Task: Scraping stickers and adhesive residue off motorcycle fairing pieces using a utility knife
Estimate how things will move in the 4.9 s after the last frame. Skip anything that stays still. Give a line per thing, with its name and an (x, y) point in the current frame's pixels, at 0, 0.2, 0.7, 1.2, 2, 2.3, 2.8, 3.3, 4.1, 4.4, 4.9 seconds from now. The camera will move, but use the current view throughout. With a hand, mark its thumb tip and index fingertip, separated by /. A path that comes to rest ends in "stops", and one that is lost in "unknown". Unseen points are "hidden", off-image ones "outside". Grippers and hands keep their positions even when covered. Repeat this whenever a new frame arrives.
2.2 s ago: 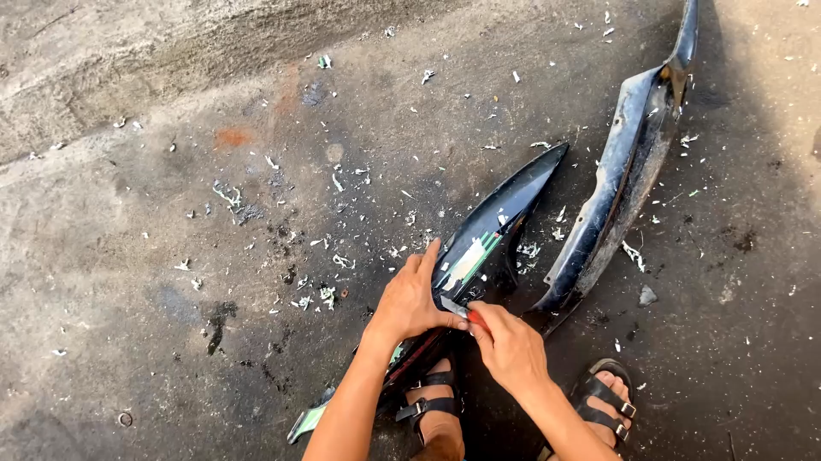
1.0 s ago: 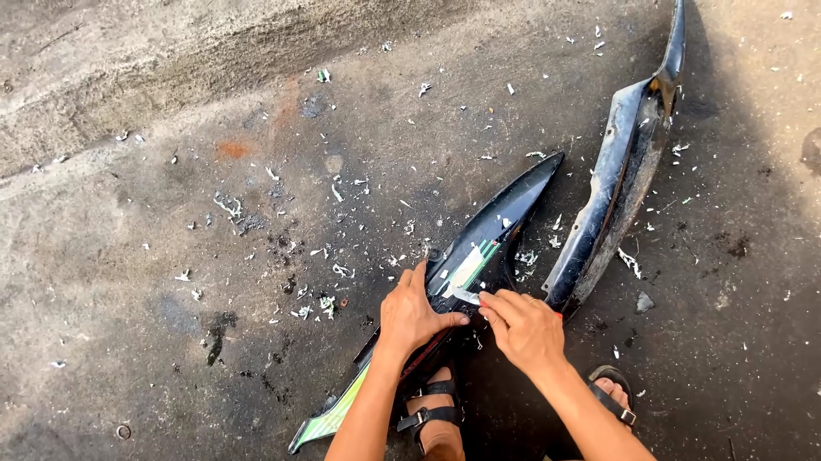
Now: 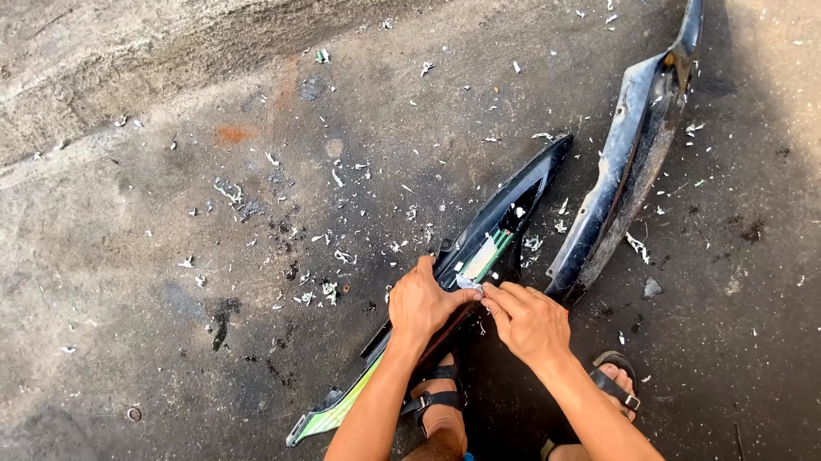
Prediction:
black side fairing with green stickers: (449, 282) (448, 281) (451, 281) (446, 284) (452, 280) (451, 281) (451, 279) (443, 278) (371, 307) stops
red utility knife: (477, 289) (481, 279) (479, 293) (470, 304) (478, 299) (483, 295) (482, 290) (494, 271) (523, 352) stops
left hand: (483, 296)/(433, 265) (485, 285)/(433, 268) (481, 304)/(434, 262) (469, 312)/(431, 260) (478, 307)/(436, 258) (486, 298)/(438, 268) (486, 296)/(436, 263) (469, 281)/(426, 272) (290, 302)/(290, 287) (275, 308)/(269, 285) outside
right hand: (487, 299)/(485, 291) (488, 292)/(489, 283) (490, 307)/(490, 293) (479, 319)/(479, 303) (487, 313)/(486, 299) (491, 306)/(494, 293) (487, 303)/(487, 292) (494, 279)/(496, 266) (743, 157)/(726, 177) outside outside

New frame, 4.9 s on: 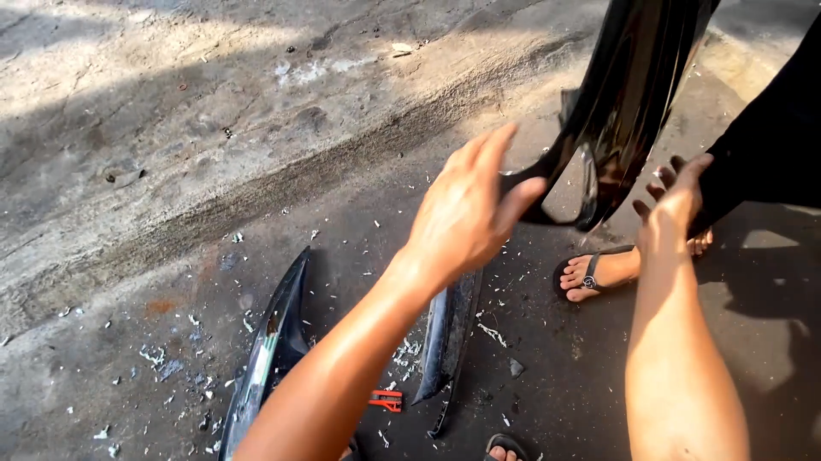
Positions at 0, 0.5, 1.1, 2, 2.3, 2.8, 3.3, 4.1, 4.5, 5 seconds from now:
large glossy black front fairing: (629, 96) (590, 161) (426, 239) (383, 247) (386, 245) (397, 246) (402, 239) (378, 223) (365, 215) (380, 265)
left hand: (537, 183)/(506, 125) (520, 256)/(473, 259) (329, 219)/(373, 197) (341, 375)/(351, 296) (348, 365)/(357, 314) (344, 353)/(359, 322) (379, 365)/(348, 315) (321, 322)/(322, 298) (296, 228)/(249, 179) (284, 215)/(247, 196)
right hand: (710, 157)/(672, 155) (561, 235)/(570, 193) (488, 242)/(462, 281) (496, 278)/(455, 309) (492, 274)/(455, 297) (505, 271)/(467, 294) (507, 275)/(473, 278) (492, 273)/(489, 269) (454, 273)/(454, 273) (470, 297)/(475, 295)

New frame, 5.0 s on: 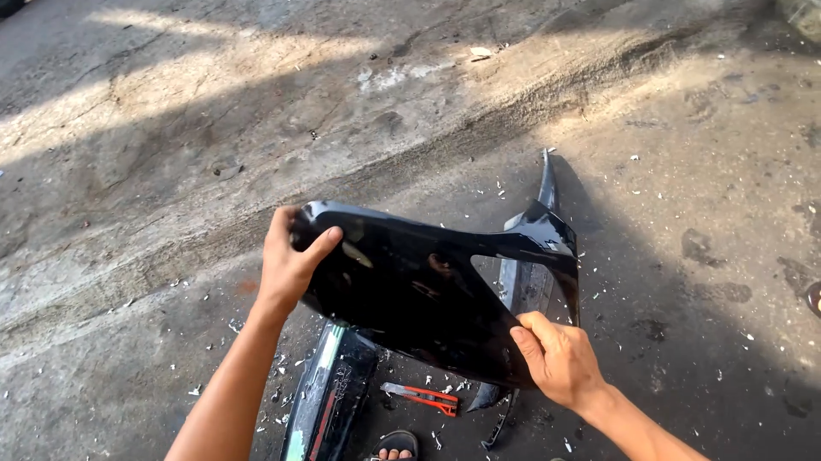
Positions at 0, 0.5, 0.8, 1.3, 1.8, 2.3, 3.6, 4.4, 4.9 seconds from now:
large glossy black front fairing: (423, 292) (424, 294) (422, 300) (423, 307) (437, 312) (438, 297) (455, 300) stops
left hand: (337, 234)/(305, 214) (335, 239)/(302, 241) (316, 232)/(296, 242) (319, 238)/(299, 248) (336, 248)/(322, 260) (374, 265)/(298, 225) (457, 327)/(420, 263) (465, 332)/(447, 273) (462, 336)/(433, 269)
right hand: (517, 331)/(522, 330) (501, 316)/(534, 335) (523, 323)/(506, 322) (511, 333)/(504, 314) (505, 319)/(530, 335) (480, 302)/(517, 316) (507, 293)/(525, 325) stops

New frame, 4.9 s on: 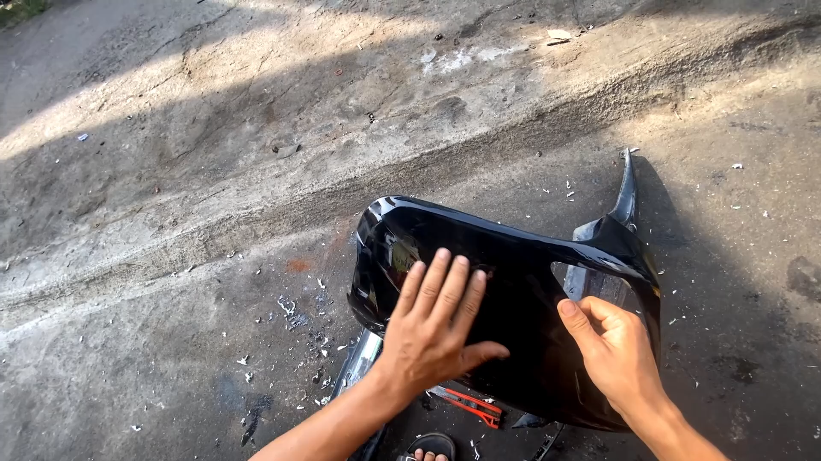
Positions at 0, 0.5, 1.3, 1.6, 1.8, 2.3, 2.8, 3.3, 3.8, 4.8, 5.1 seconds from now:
large glossy black front fairing: (507, 307) (503, 297) (505, 301) (499, 297) (504, 297) (496, 286) (483, 298) (487, 302) (454, 292) (443, 244) (437, 238)
left hand: (509, 348)/(482, 272) (547, 404)/(536, 321) (487, 305)/(452, 226) (536, 329)/(517, 255) (510, 312)/(491, 239) (538, 362)/(533, 288) (459, 285)/(436, 229) (521, 357)/(512, 311) (380, 300)/(369, 299) (418, 311)/(410, 320) (413, 309)/(407, 315)
right hand: (563, 305)/(572, 344) (557, 305)/(560, 334) (557, 307)/(558, 329) (550, 309)/(547, 318) (543, 312)/(540, 316) (538, 309)/(537, 312) (555, 298)/(546, 315) (559, 299)/(551, 320) (567, 233)/(566, 223) (463, 271)/(479, 205) (441, 313)/(458, 235)

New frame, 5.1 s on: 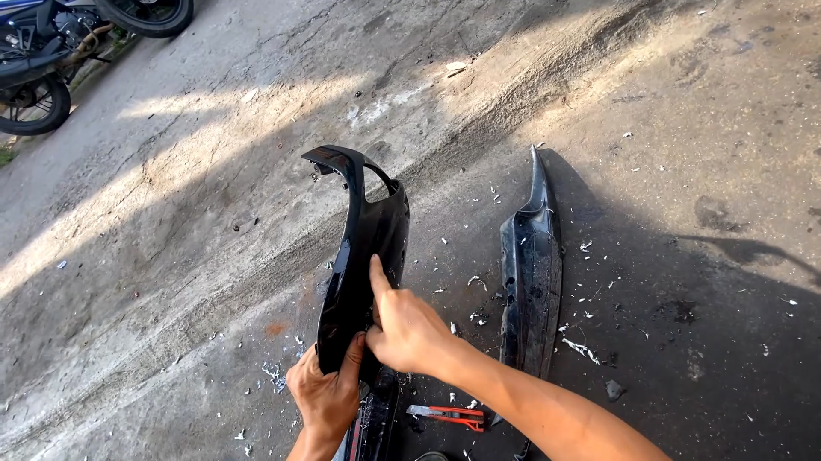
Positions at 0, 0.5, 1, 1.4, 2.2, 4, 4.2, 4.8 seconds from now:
black side fairing with green stickers: (375, 423) (375, 423) (375, 423) (375, 423) (375, 423) (375, 423) (375, 423) (319, 438)
red utility knife: (449, 415) (449, 415) (449, 415) (449, 415) (449, 415) (449, 415) (428, 406) (412, 398)
large glossy black front fairing: (363, 266) (372, 262) (387, 254) (389, 252) (394, 260) hidden hidden hidden
left hand: (357, 336)/(354, 342) (375, 338)/(370, 337) (393, 340)/(389, 345) (411, 325)/(407, 310) (448, 299)/(437, 278) (396, 410)/(370, 373) (380, 444)/(343, 413) (346, 429)/(359, 429)
right hand: (381, 332)/(383, 258) (413, 312)/(400, 238) (432, 285)/(419, 220) (441, 303)/(428, 234) (504, 307)/(490, 260) (555, 414)/(541, 390) (501, 431)/(488, 418) (456, 417)/(450, 399)

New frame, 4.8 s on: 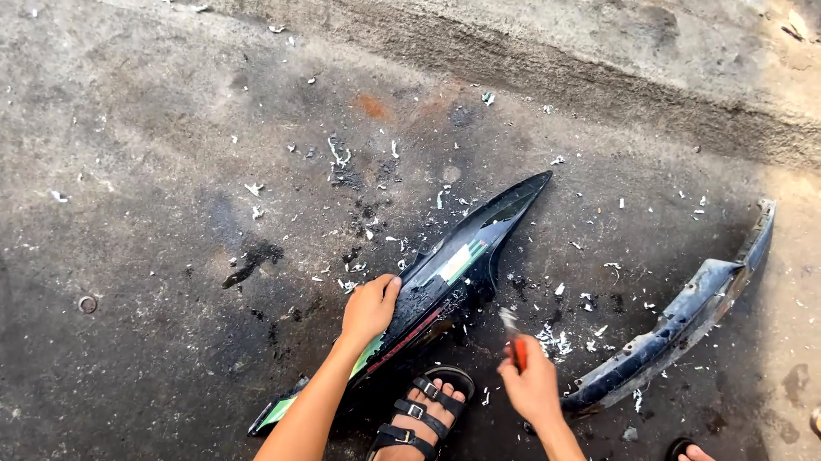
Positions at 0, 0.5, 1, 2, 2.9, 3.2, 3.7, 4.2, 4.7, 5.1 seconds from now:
black side fairing with green stickers: (413, 307) (436, 323) (449, 318) (476, 327) (484, 331) (484, 334) stops
red utility knife: (517, 346) (503, 327) (488, 334) (506, 334) (524, 342) (523, 344) (513, 342) (518, 352) stops
left hand: (395, 283)/(397, 285) (422, 304)/(423, 303) (447, 346)/(438, 291) (485, 350)/(466, 300) (498, 357)/(471, 312) (498, 357)/(472, 314) (495, 357)/(469, 316) (502, 364)/(470, 319) (503, 364)/(474, 313) (504, 361)/(477, 312)
right hand: (505, 366)/(507, 345) (501, 319)/(497, 311) (487, 364)/(480, 334) (500, 356)/(497, 341) (511, 361)/(503, 350) (509, 363)/(499, 351) (505, 364)/(501, 350) (508, 375)/(510, 359) stops

